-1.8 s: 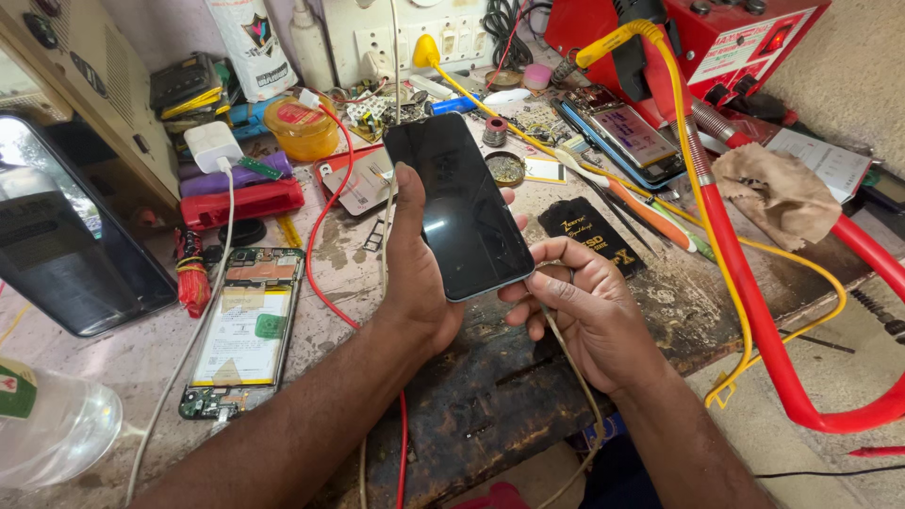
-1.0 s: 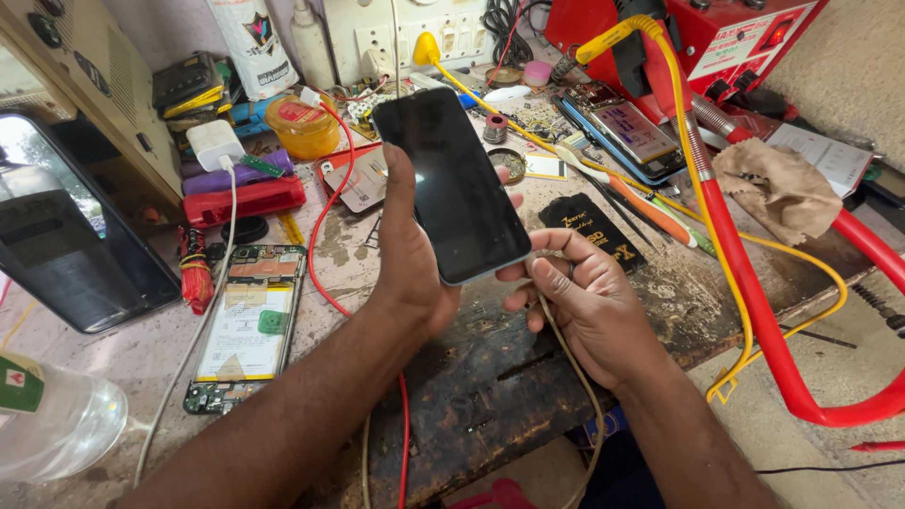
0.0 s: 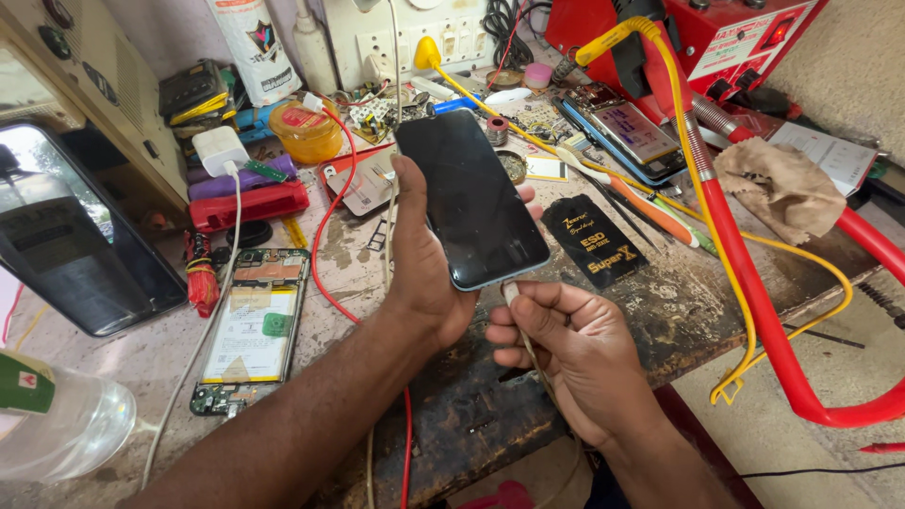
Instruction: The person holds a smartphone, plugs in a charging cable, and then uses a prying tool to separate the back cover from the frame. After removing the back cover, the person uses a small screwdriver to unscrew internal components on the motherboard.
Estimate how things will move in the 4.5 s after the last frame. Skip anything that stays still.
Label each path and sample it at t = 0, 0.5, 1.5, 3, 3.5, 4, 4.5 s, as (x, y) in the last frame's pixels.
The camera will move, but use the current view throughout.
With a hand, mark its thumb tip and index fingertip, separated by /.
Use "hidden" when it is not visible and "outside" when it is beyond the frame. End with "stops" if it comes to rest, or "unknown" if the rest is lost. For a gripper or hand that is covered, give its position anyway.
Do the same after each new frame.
black-screen smartphone with blue back: (471, 198) (469, 200) (495, 199) (505, 226) stops
left hand: (392, 166)/(494, 164) (388, 168)/(500, 175) (422, 177)/(530, 182) (454, 203)/(508, 199) stops
right hand: (524, 303)/(510, 297) (523, 305)/(515, 302) (560, 289)/(565, 262) (558, 248)/(524, 237) stops

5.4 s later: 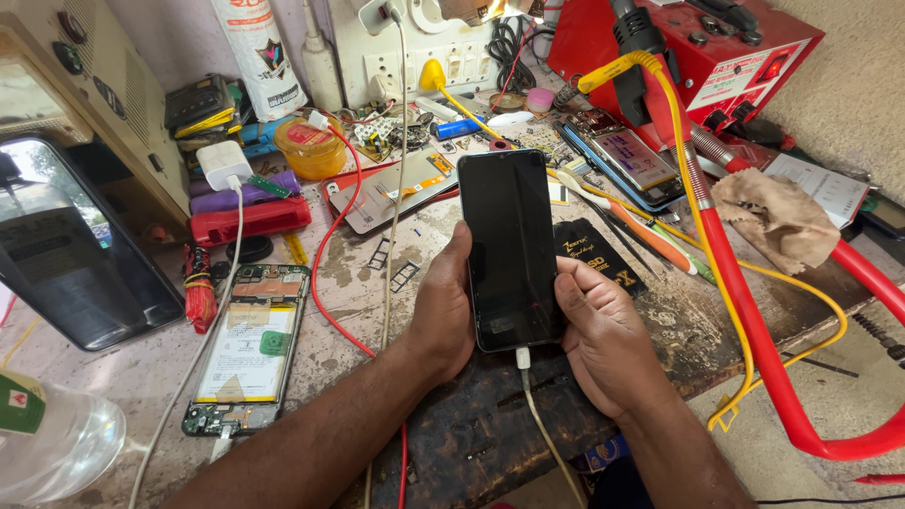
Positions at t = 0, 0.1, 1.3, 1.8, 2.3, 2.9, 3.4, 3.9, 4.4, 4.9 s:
left hand: (459, 225)/(518, 231) (459, 224)/(520, 232) (459, 215)/(511, 217) (427, 136)/(419, 134) outside/(418, 33) (376, 6)/(399, 51) outside/(359, 16) outside/(346, 34) (395, 2)/(402, 28) (364, 16)/(400, 42)

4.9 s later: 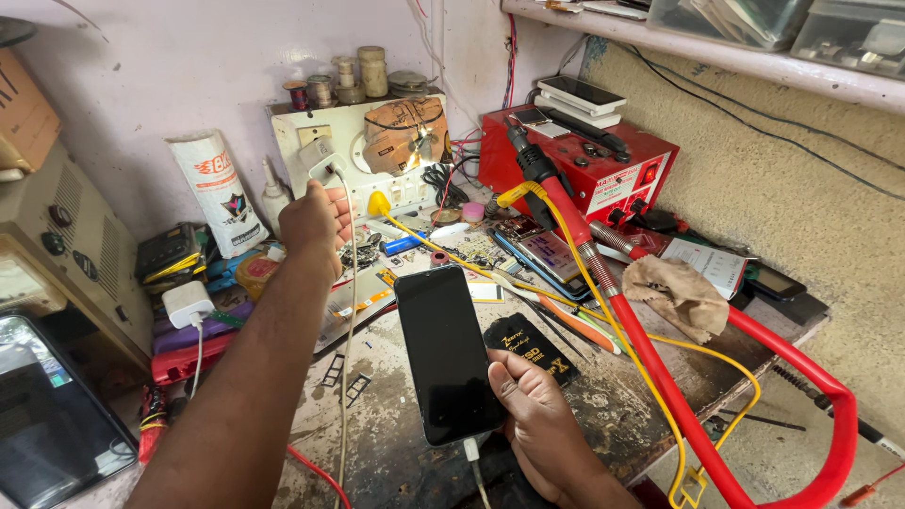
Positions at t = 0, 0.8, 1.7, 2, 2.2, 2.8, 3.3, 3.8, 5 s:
black-screen smartphone with blue back: (448, 355) (447, 353) (447, 346) (450, 348) (452, 348) (452, 352) (452, 351) (450, 353) (402, 345)
white charging cable: (479, 484) (479, 484) (479, 484) (479, 484) (479, 484) (479, 484) (479, 484) (479, 484) (469, 418)
left hand: (313, 179)/(345, 193) (330, 179)/(315, 145) (381, 215)/(380, 212) (369, 257)/(388, 257) (386, 331)/(428, 336) (406, 351)/(451, 356) (410, 353)/(450, 349) (409, 353)/(450, 351) (415, 352)/(398, 317)
right hand: (493, 364)/(463, 355) (489, 364)/(460, 356) (495, 363)/(463, 351) (499, 364)/(469, 351) (502, 365)/(469, 353) (499, 364)/(471, 355) (501, 365)/(471, 355) (499, 366)/(471, 358) (465, 417)/(480, 406)

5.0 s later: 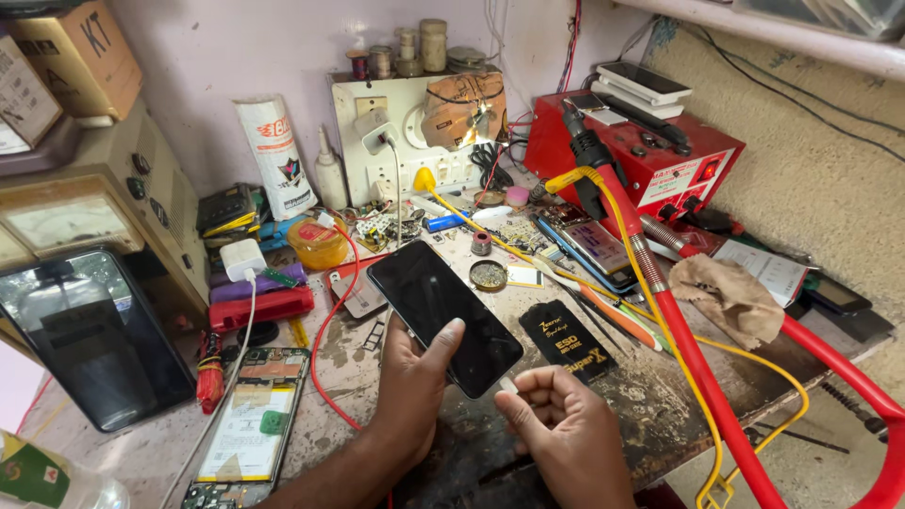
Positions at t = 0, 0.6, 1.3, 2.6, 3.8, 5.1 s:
black-screen smartphone with blue back: (445, 318) (417, 321) (434, 320) (444, 327) (445, 325) (441, 319)
white charging cable: (513, 392) (504, 404) (526, 460) (504, 473) (506, 478) (512, 477)
left hand: (459, 325)/(443, 291) (438, 324)/(445, 296) (458, 337)/(482, 313) (387, 306)/(483, 319) (391, 306)/(491, 327) (391, 306)/(493, 323)
right hand: (501, 395)/(515, 386) (504, 399)/(513, 386) (503, 404)/(490, 413) (475, 425)/(464, 435) (476, 422)/(464, 434) (483, 418)/(472, 430)

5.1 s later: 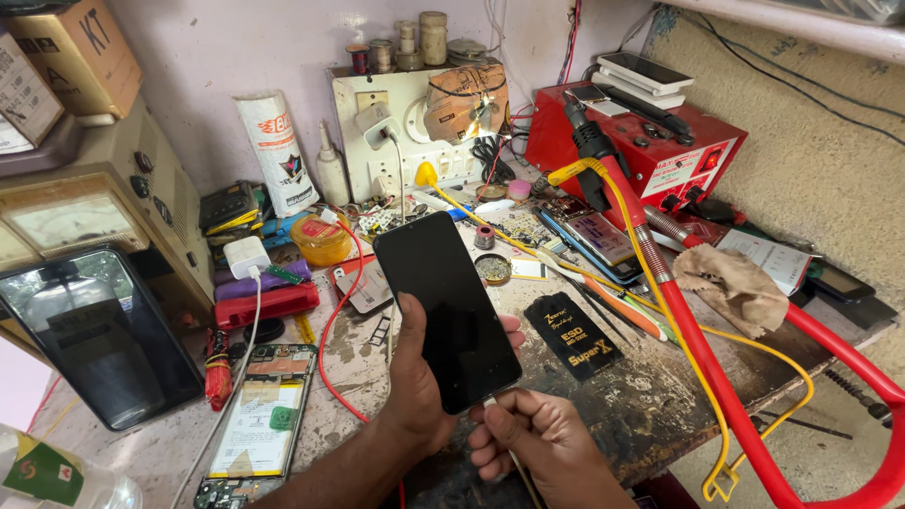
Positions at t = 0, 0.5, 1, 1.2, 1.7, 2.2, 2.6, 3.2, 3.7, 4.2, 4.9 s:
black-screen smartphone with blue back: (447, 311) (456, 310) (476, 328) (476, 330) (482, 325) (476, 319) (458, 310) (449, 304) (479, 325) (498, 331) (537, 320)
white charging cable: (519, 467) (526, 470) (528, 471) (528, 476) (528, 484) (524, 473) (522, 465) (496, 480) (387, 331) stops
dark metal tweezers: (600, 312) (600, 312) (600, 312) (600, 312) (600, 312) (600, 312) (600, 312) (600, 312) (587, 302) (576, 308) (573, 314)
left hand: (397, 298)/(499, 315) (447, 302)/(501, 314) (469, 313)/(515, 333) (473, 317)/(512, 332) (479, 319)/(501, 322) (522, 352)/(482, 321) (493, 337)/(470, 306) (482, 325)/(458, 292) (479, 317)/(490, 319) (499, 333)/(490, 313) (509, 356)/(519, 315)
right hand: (490, 409)/(479, 421) (498, 407)/(489, 417) (514, 396)/(494, 404) (514, 396)/(498, 405) (508, 401)/(496, 407) (496, 418)/(495, 403) (507, 408)/(499, 417) (499, 402)/(498, 386) (594, 332)/(594, 320) (592, 345)/(595, 326) (573, 320)/(589, 254)

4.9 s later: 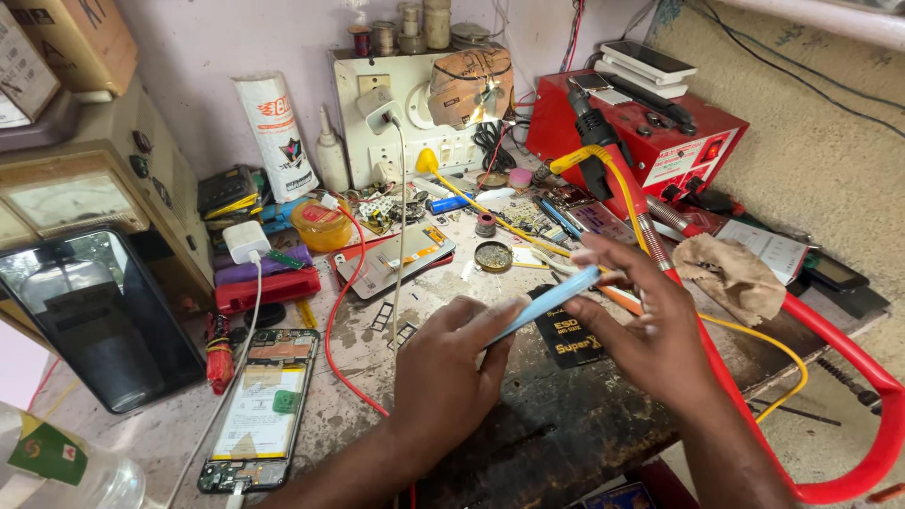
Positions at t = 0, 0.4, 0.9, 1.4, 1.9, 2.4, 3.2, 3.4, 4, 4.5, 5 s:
black-screen smartphone with blue back: (537, 307) (506, 297) (474, 316) (482, 322) stops
left hand: (509, 342)/(519, 302) (508, 322)/(433, 275) (510, 319)/(475, 290) (519, 329)/(480, 293) (520, 329)/(481, 291) (519, 325)/(481, 293) (517, 325)/(479, 295) (518, 326)/(480, 296) (522, 330)/(480, 295) (522, 329)/(482, 298) (517, 323)/(474, 296)
right hand: (573, 307)/(590, 241) (553, 354)/(569, 342) (538, 387)/(546, 372) (540, 390)/(565, 382) (540, 388)/(564, 383) (537, 388)/(556, 386) (537, 385)/(557, 380) (536, 382)/(556, 378) (535, 386)/(554, 383) (535, 391)/(554, 388) (532, 380)/(542, 378)

